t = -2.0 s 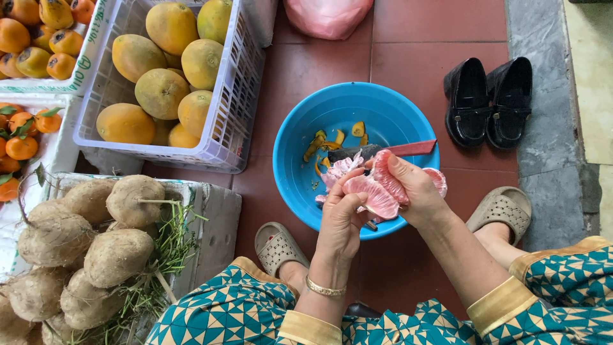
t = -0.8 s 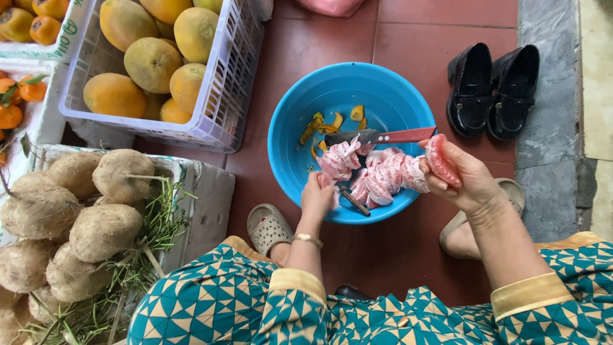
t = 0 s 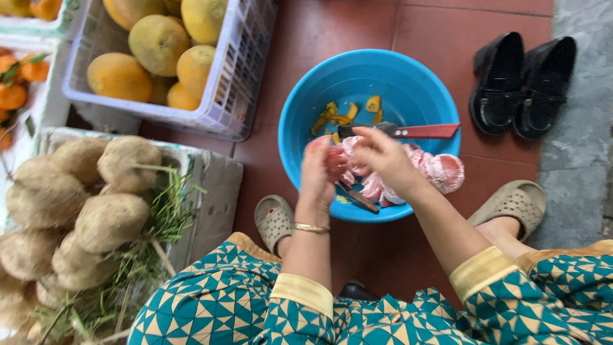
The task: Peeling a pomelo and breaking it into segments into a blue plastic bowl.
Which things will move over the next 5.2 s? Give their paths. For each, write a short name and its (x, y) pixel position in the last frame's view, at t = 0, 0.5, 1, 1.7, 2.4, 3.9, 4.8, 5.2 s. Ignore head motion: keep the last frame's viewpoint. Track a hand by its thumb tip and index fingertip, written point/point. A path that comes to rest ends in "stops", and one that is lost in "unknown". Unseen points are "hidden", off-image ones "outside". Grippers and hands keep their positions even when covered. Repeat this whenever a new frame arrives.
peeled pink pomelo segment: (334, 161) (315, 158) (334, 158) (335, 162) (342, 168) (338, 171) (334, 182) (341, 188)
small dark knife with wooden handle: (358, 197) (347, 188) (354, 191) (374, 201) (370, 198) (435, 251) (371, 203) (377, 205)
left hand: (325, 137)/(324, 137) (288, 134)/(312, 128) (293, 129)/(330, 130) (289, 143)/(325, 137) (296, 153)/(333, 146) (290, 145)/(338, 137) (296, 187)/(330, 157) (311, 193)/(336, 166)
right hand: (356, 159)/(357, 133) (357, 198)/(353, 181) (394, 212)/(378, 164) (376, 227)/(364, 177) (372, 226)/(367, 189) (408, 206)/(396, 157) (376, 229)/(362, 174) (372, 232)/(362, 190)

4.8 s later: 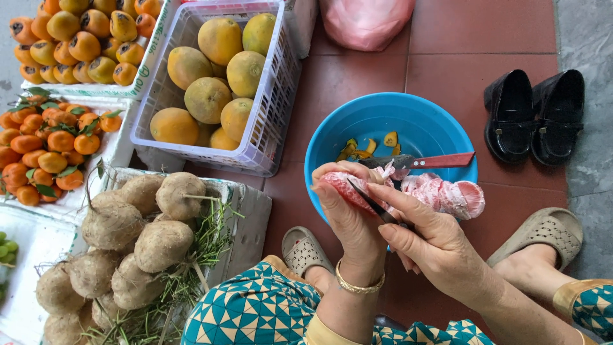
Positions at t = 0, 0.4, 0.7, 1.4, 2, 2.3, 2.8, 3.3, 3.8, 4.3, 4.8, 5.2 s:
peeled pink pomelo segment: (349, 191) (354, 195) (368, 194) (369, 190) (367, 199) (365, 199) (372, 205) (389, 210) (378, 202) (388, 206) (343, 195) (337, 186)
small dark knife with wooden handle: (383, 213) (386, 214) (430, 249) (399, 224) (395, 223) (392, 227) (390, 229) (438, 248) (511, 216) (430, 242) (457, 239) (411, 215)
left hand: (318, 194)/(345, 173) (330, 198)/(349, 179) (329, 188)/(359, 176) (339, 189)/(367, 176) (346, 203)/(369, 185) (342, 203)/(368, 186) (362, 217)/(376, 195) (364, 195)/(391, 192) (353, 179)/(382, 185) (378, 197)/(390, 187) (305, 171)/(340, 176) (302, 166)/(331, 164)
right hand: (388, 233)/(373, 187) (384, 235)/(373, 199) (412, 221)/(393, 189) (400, 248)/(389, 186) (396, 249)/(386, 196) (399, 256)/(386, 200) (393, 251)/(388, 209) (435, 234)/(408, 204) (516, 208)/(478, 164) (422, 234)/(400, 185) (435, 204)/(427, 182) (410, 222)/(406, 210)

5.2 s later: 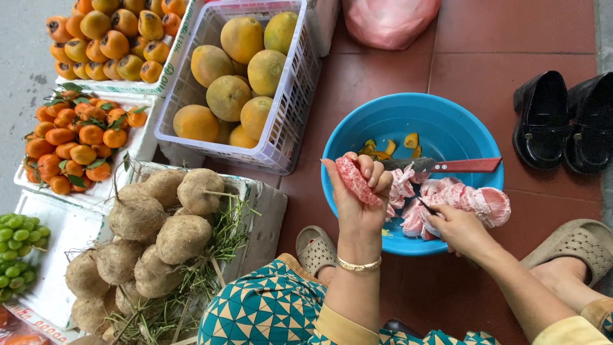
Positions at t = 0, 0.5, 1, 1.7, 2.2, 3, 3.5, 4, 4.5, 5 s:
peeled pink pomelo segment: (356, 181) (366, 178) (379, 169) outside outside hidden hidden hidden hidden hidden
small dark knife with wooden handle: (433, 212) (414, 213) (371, 220) (371, 220) (371, 220) (371, 220) (382, 213) (451, 204) (460, 184) (431, 180)
pomelo segment with membrane and seeds: hidden hidden hidden (351, 195) (351, 195) (351, 195) (352, 193) (352, 192) (361, 187) (376, 187)
left hand: (321, 160)/(350, 159) (334, 160)/(354, 159) (361, 145)/(376, 140) outside (546, 175)/(541, 167) (324, 185)/(322, 178) (347, 190)/(351, 186) (362, 192)/(352, 194) (349, 176)/(369, 166) (364, 173)/(383, 167)
right hand: (432, 219)/(428, 207) (414, 226)/(414, 222) (435, 192)/(442, 180) outside outside (518, 170)/(519, 171) (384, 229)/(387, 218) (465, 217)/(447, 196) (466, 205)/(445, 181) (404, 193)/(404, 187)

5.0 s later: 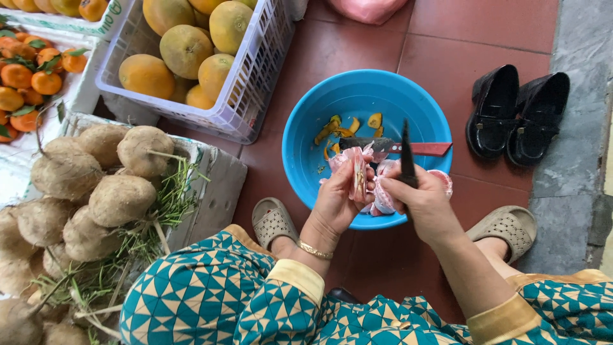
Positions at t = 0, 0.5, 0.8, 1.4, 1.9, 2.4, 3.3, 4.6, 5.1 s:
small dark knife with wooden handle: (408, 172) (397, 186) (398, 187) (395, 196) (390, 190) (395, 189) (409, 186) (409, 193) (409, 193)
pomelo segment with membrane and seeds: (358, 175) (357, 177) (358, 182) (362, 188) (365, 186) (377, 189) (370, 184) (382, 184) (377, 182)
left hand: (346, 159)/(366, 155) (350, 161)/(371, 157) (355, 161)/(375, 164) (367, 165)/(374, 172) (374, 156)/(373, 170) (375, 167)/(388, 162) (372, 164)/(381, 167) (381, 173)/(376, 163) (367, 164)/(369, 150)
right hand: (385, 183)/(386, 177) (396, 199)/(392, 167) (393, 194)/(383, 165) (387, 209)/(381, 168) (381, 202)/(380, 162) (386, 208)/(393, 159) (428, 177)/(406, 160) (410, 186)/(402, 161) (416, 179)/(399, 158)

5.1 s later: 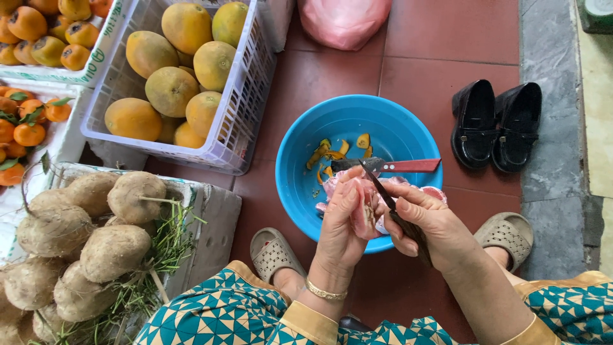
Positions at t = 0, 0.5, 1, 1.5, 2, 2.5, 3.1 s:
small dark knife with wooden handle: (397, 213) (401, 209) (408, 204) (388, 211) (381, 209) hidden hidden
pomelo segment with membrane and seeds: (365, 207) (364, 196) (347, 201) (324, 188) (339, 187) (343, 191) (339, 188)
left hand: (353, 187)/(354, 172) (374, 197)/(359, 176) (335, 180)/(339, 178) (305, 173)/(312, 164) (306, 176)/(328, 164) (308, 182)/(332, 163) (328, 175)/(325, 166)
right hand: (402, 198)/(383, 178) (409, 193)/(389, 175) (410, 185)/(399, 170) (390, 229)/(391, 203) (387, 222)/(387, 214) (355, 199)/(353, 193) (355, 202)/(356, 195)

